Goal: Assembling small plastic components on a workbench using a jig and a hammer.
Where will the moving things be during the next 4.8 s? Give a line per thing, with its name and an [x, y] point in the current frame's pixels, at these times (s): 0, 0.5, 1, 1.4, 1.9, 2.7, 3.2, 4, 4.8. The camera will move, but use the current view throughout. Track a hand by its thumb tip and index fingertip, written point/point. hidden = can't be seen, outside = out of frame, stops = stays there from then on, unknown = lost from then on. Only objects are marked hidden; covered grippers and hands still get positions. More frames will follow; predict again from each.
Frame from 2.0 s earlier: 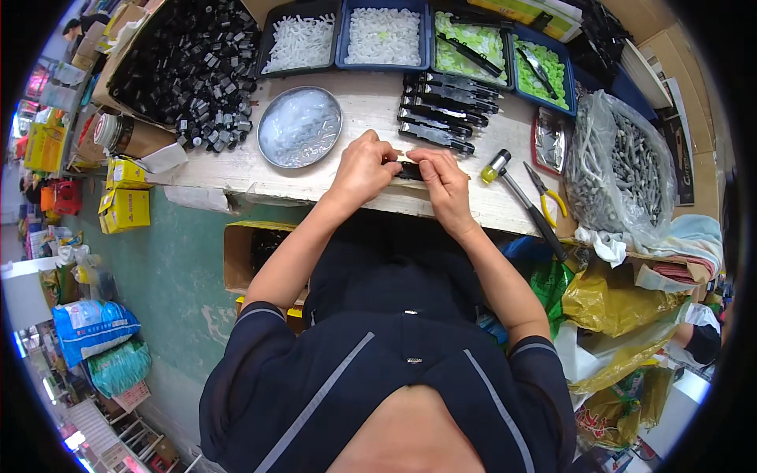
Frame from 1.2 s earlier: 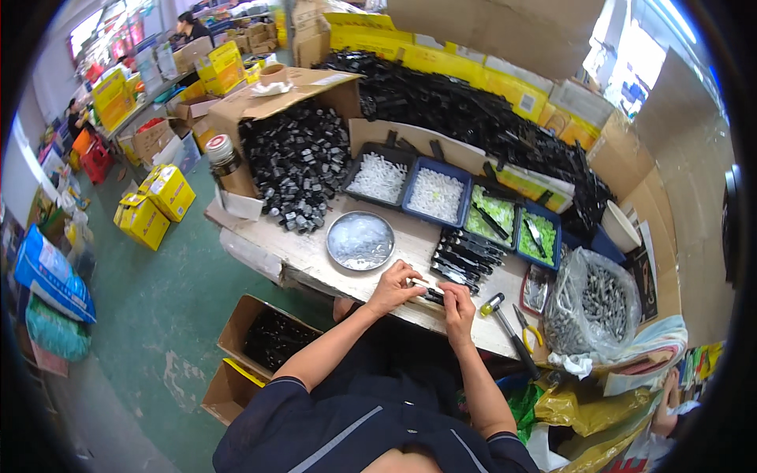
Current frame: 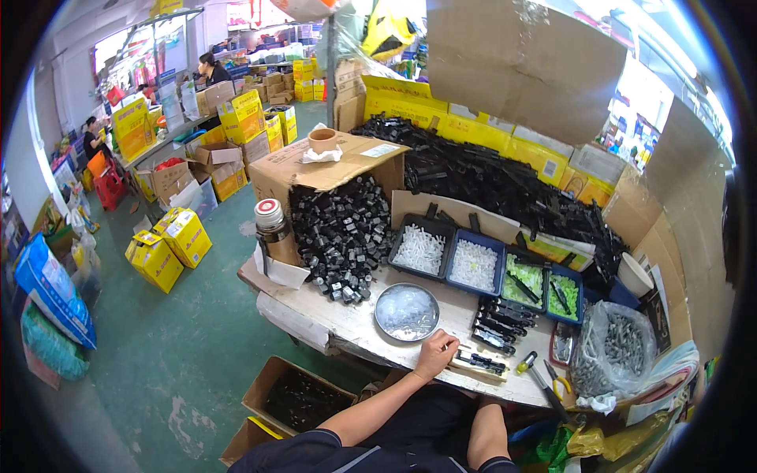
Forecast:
left hand: [458, 343]/[456, 342] [451, 345]/[451, 345] [450, 345]/[450, 345] [451, 344]/[451, 344] [457, 343]/[457, 343] [468, 335]/[467, 336] [463, 339]/[462, 339] [467, 260]/[466, 250] [475, 262]/[477, 262]
right hand: [476, 377]/[478, 372] [464, 377]/[466, 374] [469, 382]/[472, 378] [478, 378]/[483, 373] [535, 408]/[537, 400] [545, 388]/[540, 393] [515, 418]/[516, 415] [559, 347]/[558, 348] [561, 339]/[560, 335]

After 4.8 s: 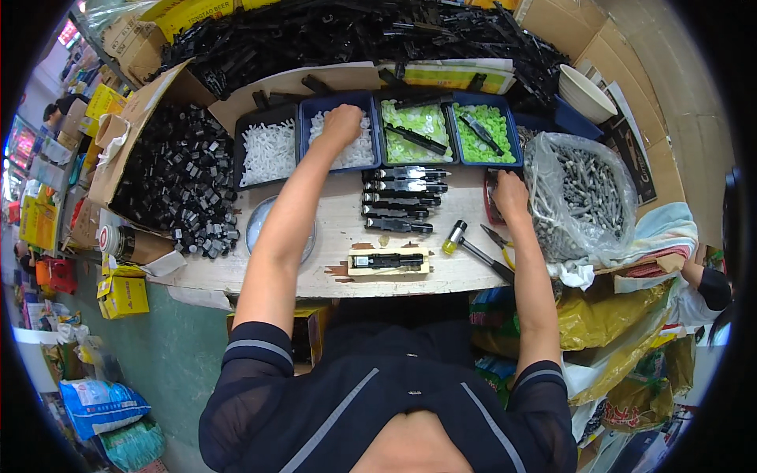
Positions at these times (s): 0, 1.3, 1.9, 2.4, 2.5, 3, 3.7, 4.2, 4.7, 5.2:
small pale green gear: hidden hidden hidden hidden hidden hidden hidden hidden [409, 224] [395, 252]
thin metal pin: hidden hidden hidden hidden hidden hidden hidden hidden [435, 219] [399, 247]
left hand: [352, 126]/[356, 123] [380, 258]/[384, 247] [371, 254]/[374, 240] [368, 250]/[367, 239] [369, 253]/[369, 242] [377, 259]/[373, 247] [409, 151]/[411, 147] [410, 138]/[410, 134] [407, 225]/[408, 217] [392, 258]/[390, 250]
right hand: [503, 186]/[501, 180] [389, 239]/[385, 233] [387, 250]/[385, 244] [389, 250]/[391, 247] [387, 254]/[388, 251] [397, 248]/[394, 243] [499, 194]/[499, 189] [508, 192]/[505, 187] [447, 215]/[442, 212] [404, 238]/[401, 241]

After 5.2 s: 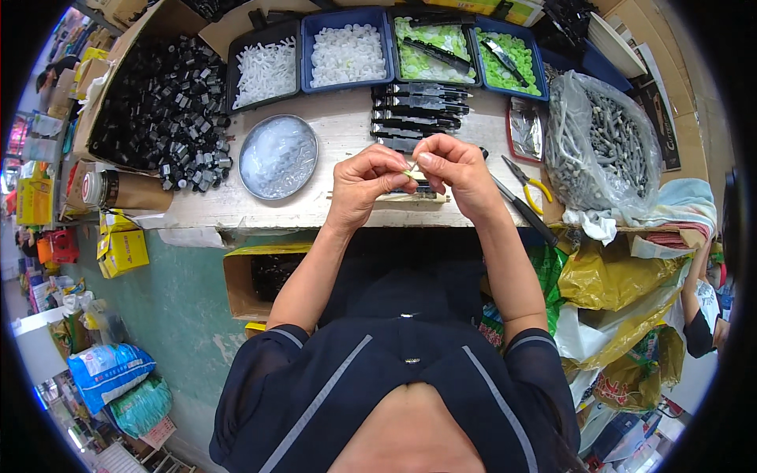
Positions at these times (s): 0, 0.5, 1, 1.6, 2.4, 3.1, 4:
small pale green gear: [409, 173] [405, 175] [398, 183] hidden hidden hidden hidden
left hand: [405, 180]/[404, 170] [398, 176]/[402, 171] [387, 187]/[388, 169] [388, 194]/[389, 178] [489, 78]/[486, 75] [499, 67]/[500, 63] [417, 174]/[430, 166]
right hand: [420, 156]/[417, 160] [414, 165]/[409, 158] [409, 187]/[408, 182] [407, 193]/[399, 188] [495, 145]/[494, 141] [519, 133]/[516, 126] [450, 162]/[448, 159]

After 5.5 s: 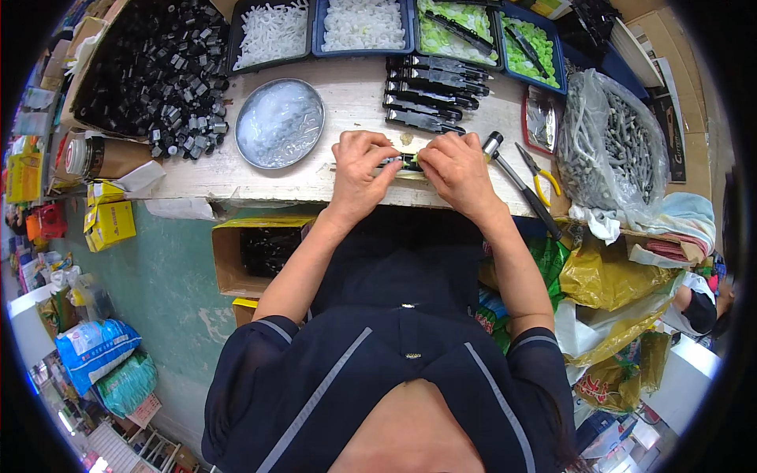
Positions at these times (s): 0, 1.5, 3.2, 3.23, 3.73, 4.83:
grey plastic plunger: hidden hidden [611, 140] [613, 143] [501, 132] [420, 153]
small metal spring: hidden hidden hidden hidden [313, 116] [399, 151]
left hand: [398, 166]/[397, 157] [412, 177]/[411, 162] [313, 117]/[314, 109] [312, 117]/[314, 109] [311, 121]/[309, 113] [391, 152]/[392, 143]
right hand: [425, 164]/[426, 160] [607, 148]/[612, 132] [611, 147]/[612, 139] [613, 146]/[614, 139] [504, 140]/[498, 126] [428, 162]/[428, 146]

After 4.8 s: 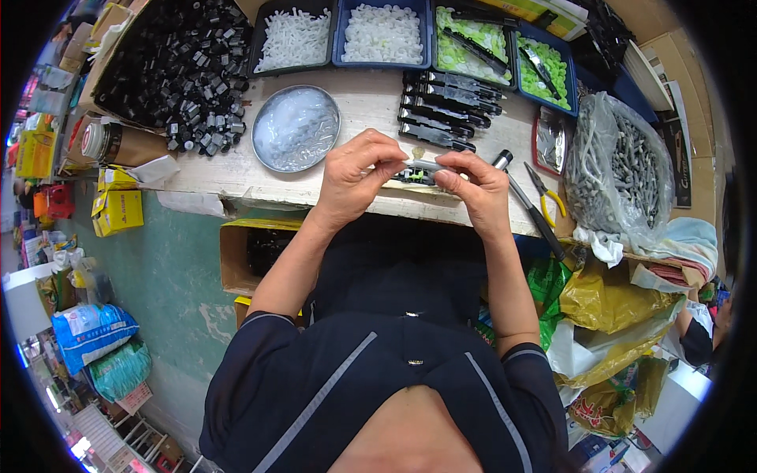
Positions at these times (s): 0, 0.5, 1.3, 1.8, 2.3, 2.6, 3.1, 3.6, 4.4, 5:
hammer with yellow tip: [522, 197] [522, 197] [522, 197] [522, 197] [522, 197] [522, 197] [522, 197] [522, 197] [514, 197] [491, 210]
long black housing cover: [539, 71] [539, 71] [539, 71] [539, 71] [539, 71] [539, 66] [490, 114] [402, 168] [424, 170] [424, 170]
grey plastic plunger: [431, 167] [464, 178] [444, 180] [440, 180] [442, 181] [442, 181] [442, 181] hidden hidden hidden
small metal spring: [410, 163] [451, 174] [427, 177] hidden hidden hidden hidden hidden hidden hidden
left hand: [403, 164]/[404, 155] [414, 178]/[417, 160] [417, 184]/[418, 177] [414, 184]/[412, 182] [413, 185]/[415, 183] [416, 184]/[415, 182] [416, 185]/[416, 158] [393, 181]/[394, 152] [379, 180]/[423, 175] [385, 176]/[424, 177]
right hand: [438, 176]/[439, 161] [473, 182]/[471, 176] [455, 185]/[457, 182] [451, 183]/[459, 184] [464, 164]/[469, 166] [537, 71]/[547, 64] [494, 127]/[492, 104] [419, 183]/[413, 161] [502, 191]/[504, 179] [471, 193]/[477, 187]

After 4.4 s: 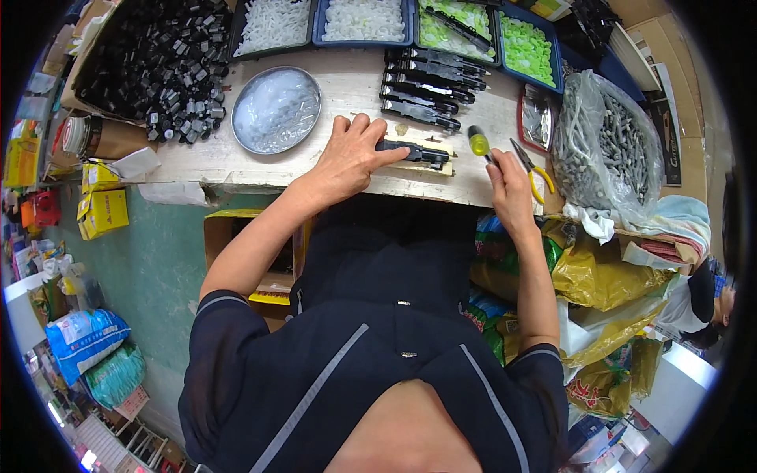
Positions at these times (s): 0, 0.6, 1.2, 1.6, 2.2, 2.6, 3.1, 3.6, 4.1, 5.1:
hammer with yellow tip: [502, 173] [479, 185] [470, 172] [455, 147] [509, 174] [519, 175] stops
long black housing base: [413, 156] [413, 156] [413, 156] [413, 156] [412, 156] [427, 113] [418, 117] stops
long black housing cover: [413, 150] [413, 150] [413, 150] [413, 150] [413, 151] [427, 110] [418, 113] stops
long black housing base: [459, 28] [459, 28] [459, 28] [459, 28] [459, 28] [459, 28] [462, 27] [490, 37] [404, 149] [392, 150]
small black plastic block: hidden hidden hidden hidden hidden hidden hidden [204, 126] [229, 143] hidden
left hand: [362, 159]/[408, 152] [368, 155]/[408, 154] [372, 149]/[402, 119] [373, 159]/[376, 109] [387, 163]/[400, 126] [405, 123]/[413, 109] [306, 99]/[304, 95] [216, 125]/[199, 119] [233, 145]/[228, 138] [380, 142]/[374, 134]
right hand: [489, 167]/[490, 155] [458, 169]/[463, 162] [445, 160]/[448, 149] [418, 129]/[429, 132] [489, 149]/[491, 137] [515, 141]/[513, 128] [484, 42]/[482, 31] [502, 47]/[505, 31] [414, 152]/[411, 139] [404, 144]/[399, 139]

